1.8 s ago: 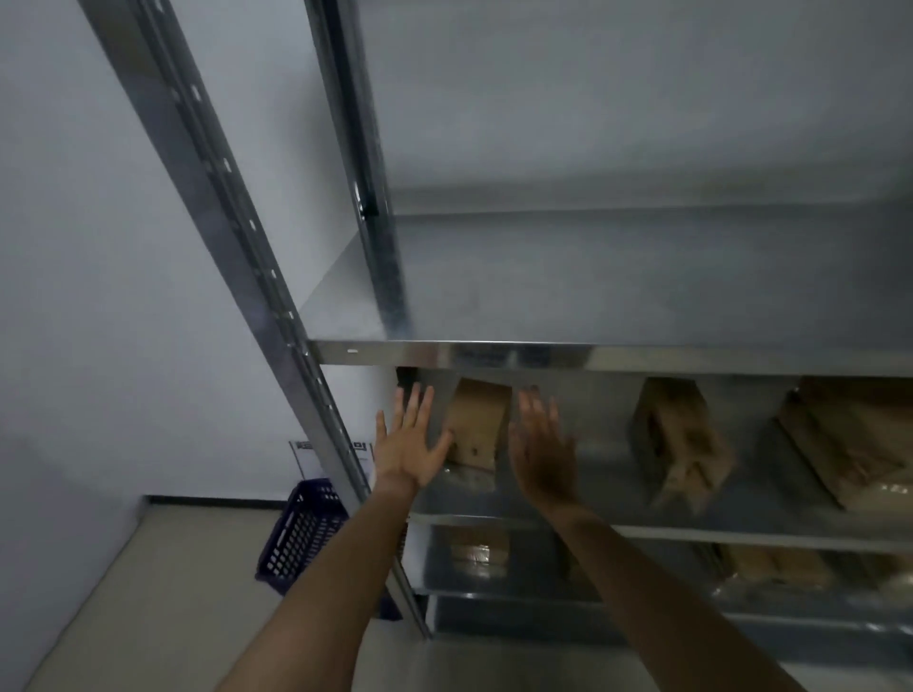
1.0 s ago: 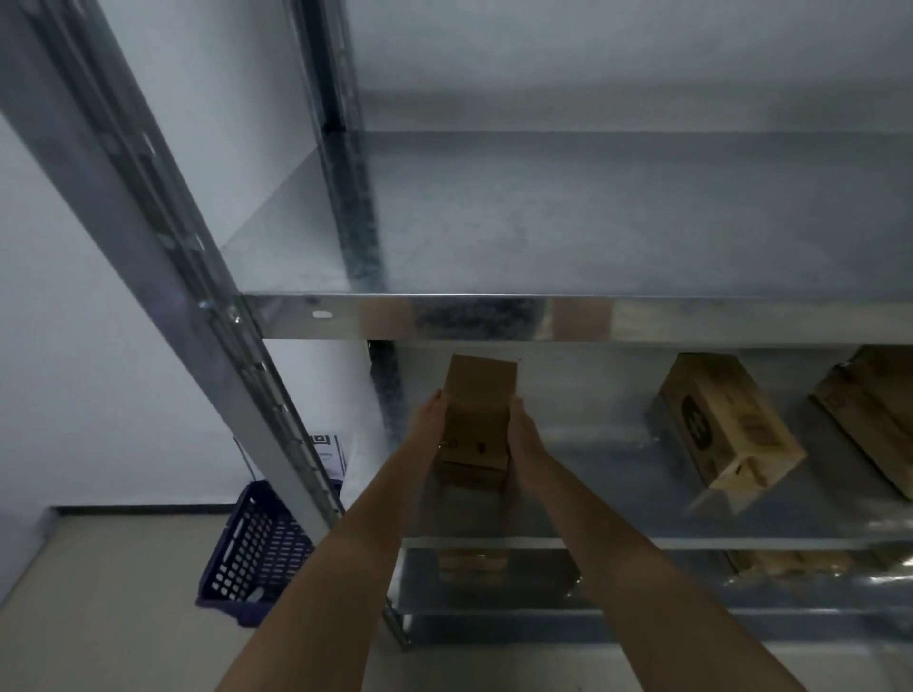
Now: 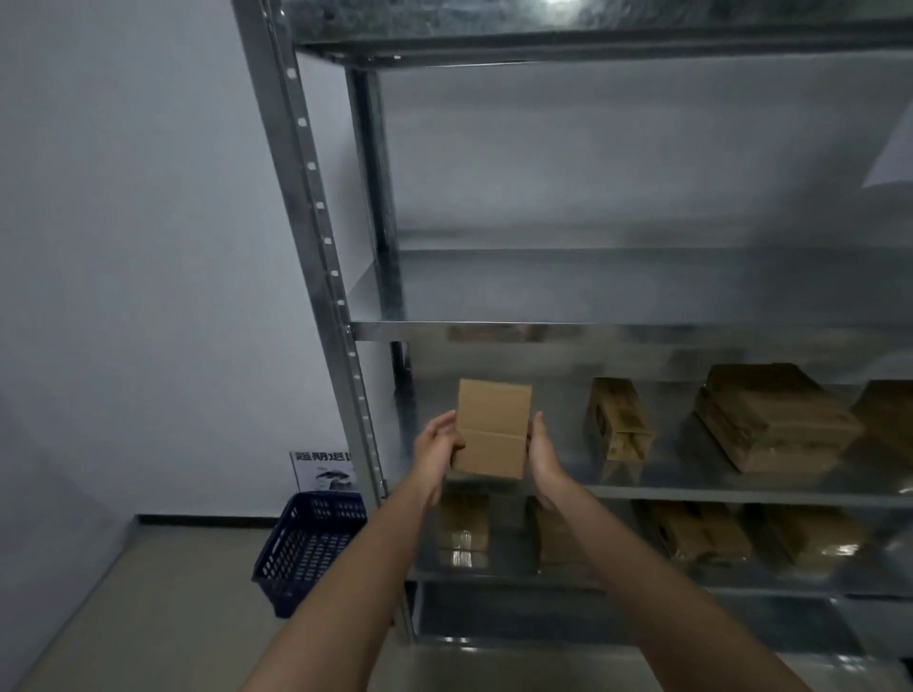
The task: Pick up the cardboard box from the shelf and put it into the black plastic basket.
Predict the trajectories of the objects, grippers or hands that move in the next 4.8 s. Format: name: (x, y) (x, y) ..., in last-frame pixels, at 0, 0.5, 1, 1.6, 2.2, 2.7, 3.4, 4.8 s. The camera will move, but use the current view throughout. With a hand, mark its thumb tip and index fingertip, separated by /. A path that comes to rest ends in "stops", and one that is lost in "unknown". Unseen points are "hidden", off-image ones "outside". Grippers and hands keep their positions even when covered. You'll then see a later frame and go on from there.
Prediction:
small cardboard box with white label: (492, 428) (518, 409) (510, 405) (504, 385) (750, 421) outside outside outside
left hand: (460, 441)/(461, 419) (455, 422)/(470, 413) (443, 405)/(462, 384) (449, 401)/(454, 368) (661, 440)/(679, 398) outside outside outside
right hand: (538, 415)/(509, 435) (569, 390)/(533, 400) (586, 378)/(536, 398) (575, 383)/(536, 371) (862, 448)/(797, 418) outside outside outside

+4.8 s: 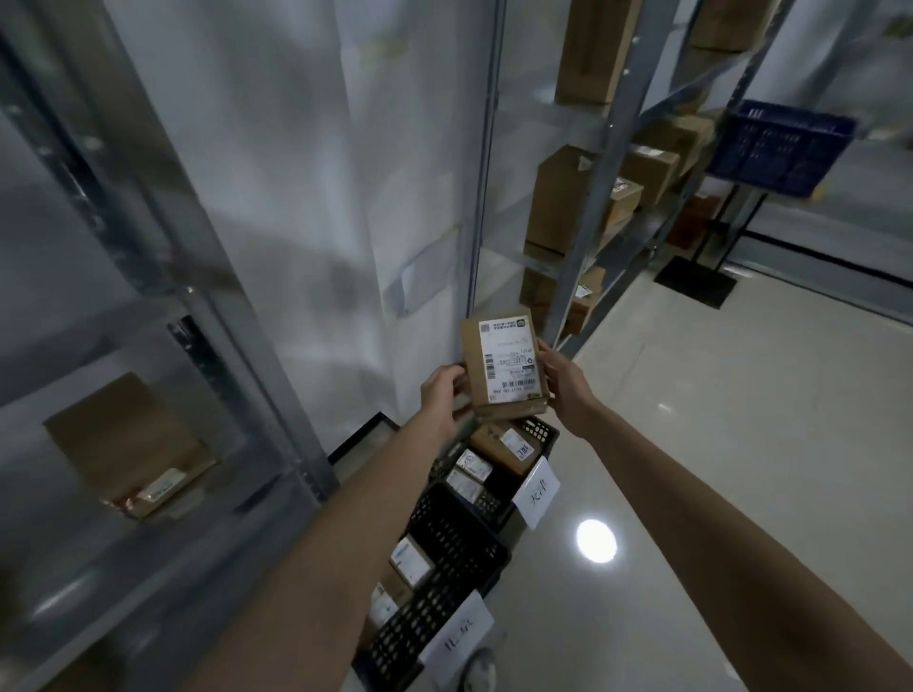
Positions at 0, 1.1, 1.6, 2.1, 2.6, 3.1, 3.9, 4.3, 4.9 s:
small cardboard box with white label: (504, 365) (508, 350) (502, 425) (500, 473) (505, 474) (503, 480) (499, 489) (501, 485) (545, 437)
left hand: (464, 374)/(472, 369) (491, 372)/(490, 382) (505, 443)/(506, 448) (499, 481)/(505, 482) (500, 488)/(503, 489) (498, 497)/(488, 507) (484, 498)/(475, 499) (484, 498)/(476, 501) (463, 405)/(439, 396)
right hand: (538, 354)/(531, 339) (505, 342)/(490, 341) (493, 411)/(481, 417) (483, 470)/(478, 477) (485, 470)/(479, 479) (485, 475)/(479, 484) (490, 488)/(480, 489) (489, 486)/(480, 490) (473, 410)/(450, 387)

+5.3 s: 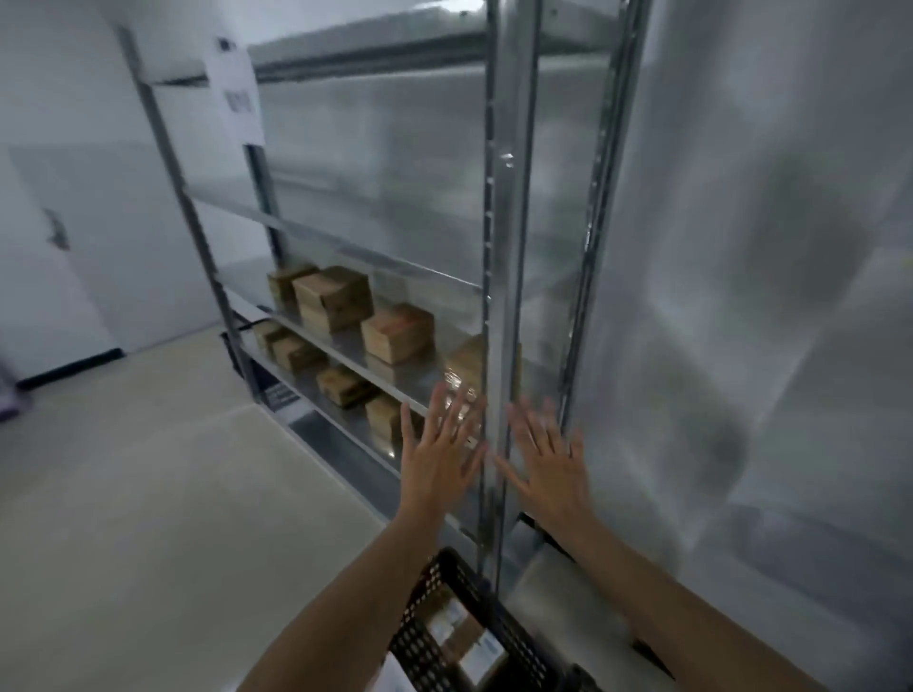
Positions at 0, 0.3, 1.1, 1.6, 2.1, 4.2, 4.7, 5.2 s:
long narrow cardboard box marked 7786: (290, 281) (290, 281) (290, 281) (290, 281) (290, 281) (271, 282) (238, 262) (227, 245)
left hand: (482, 441)/(469, 395) (351, 344)/(338, 302) (187, 265)/(177, 244) (177, 238)/(172, 225) (207, 227)/(213, 215) (250, 270)/(253, 274) (208, 247)/(223, 262) (191, 255)/(203, 238)
right hand: (498, 452)/(517, 403) (364, 363)/(381, 314) (207, 255)/(230, 240) (200, 242)/(223, 232) (223, 228)/(251, 225) unknown

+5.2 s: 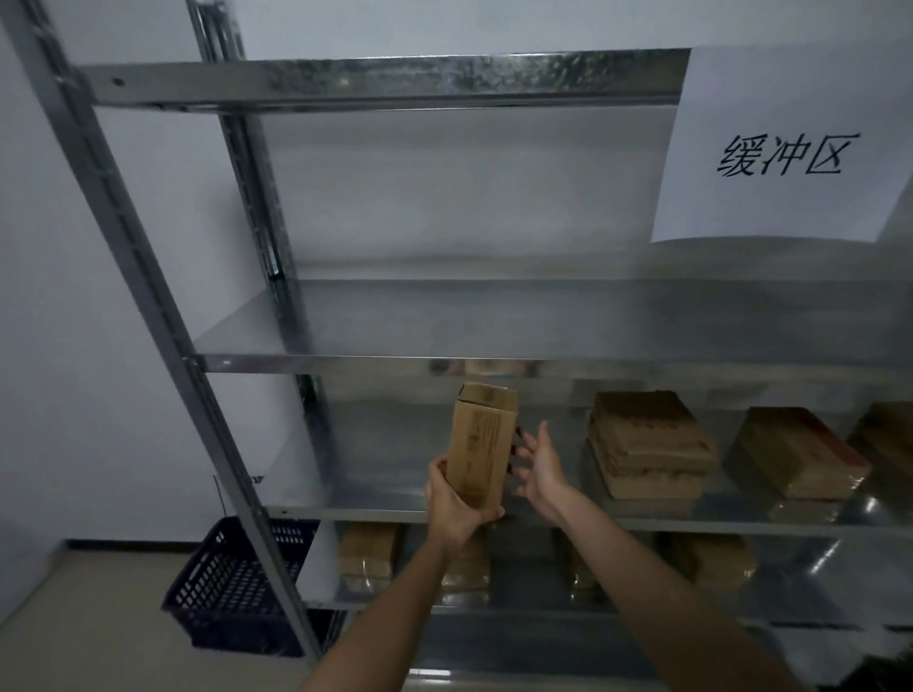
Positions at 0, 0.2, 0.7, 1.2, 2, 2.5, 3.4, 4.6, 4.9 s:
long narrow cardboard box marked 7786: (481, 447) (479, 452) (441, 483) (436, 472) (732, 532) outside outside outside outside
left hand: (507, 514)/(457, 460) (475, 505)/(450, 462) (406, 461)/(417, 452) (399, 464)/(415, 436) (664, 524)/(689, 483) outside outside outside outside
right hand: (540, 419)/(507, 434) (534, 416)/(496, 428) (489, 440)/(463, 449) (490, 449)/(471, 438) (830, 543)/(776, 508) outside outside outside outside

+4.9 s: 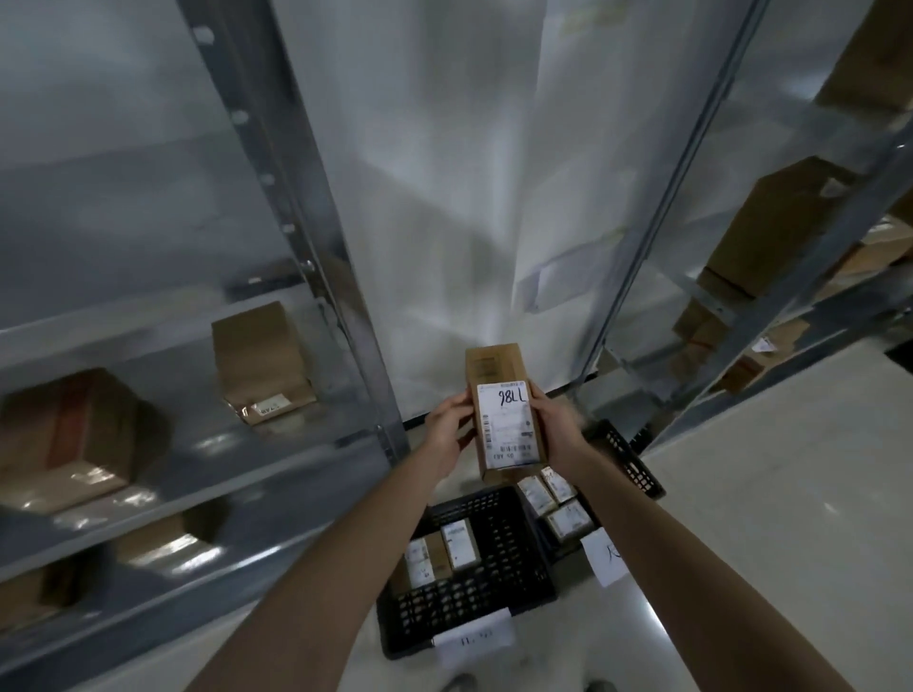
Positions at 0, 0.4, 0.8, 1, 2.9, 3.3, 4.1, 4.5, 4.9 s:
long narrow cardboard box marked 7786: (505, 411) (528, 438) (515, 486) (488, 523) (440, 606) (441, 624) hidden hidden hidden
left hand: (476, 414)/(478, 396) (491, 435)/(493, 433) (486, 479)/(488, 485) (467, 517)/(464, 526) (418, 600)/(413, 603) (378, 561)/(354, 538) outside outside outside
right hand: (524, 406)/(507, 390) (539, 427)/(520, 416) (523, 473)/(504, 461) (488, 507)/(476, 496) (429, 583)/(412, 583) (398, 563)/(382, 533) outside outside outside

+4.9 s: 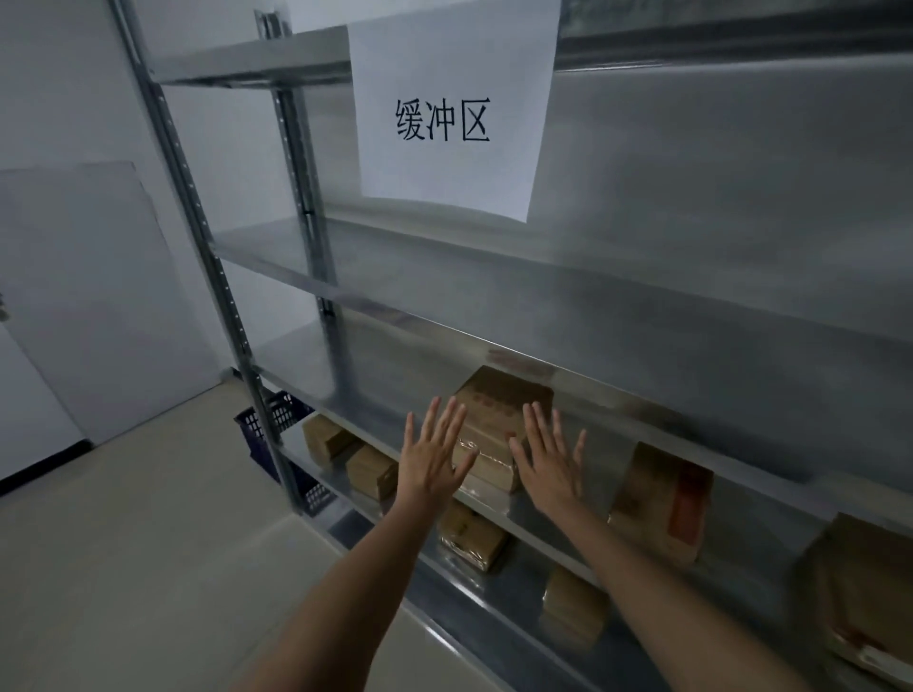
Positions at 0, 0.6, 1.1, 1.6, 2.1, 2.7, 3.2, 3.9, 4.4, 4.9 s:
large cardboard box with red print: (498, 424) (498, 424) (492, 436) (473, 452) (471, 455) (446, 443) (430, 410) (371, 428) (350, 412) (368, 422)
left hand: (476, 446)/(457, 403) (447, 396)/(444, 385) (452, 424)/(456, 420) (429, 419)/(429, 426) (428, 407)/(443, 432) (386, 386)/(403, 412) (363, 384)/(377, 381) (297, 396)/(312, 400) (278, 366)/(303, 380) (291, 374)/(316, 386)
right hand: (518, 439)/(533, 402) (507, 408)/(530, 408) (511, 437)/(503, 443) (507, 466)/(492, 474) (517, 447)/(480, 454) (502, 427)/(461, 439) (475, 406)/(445, 412) (387, 429)/(367, 435) (340, 407)/(325, 404) (371, 443)/(362, 428)

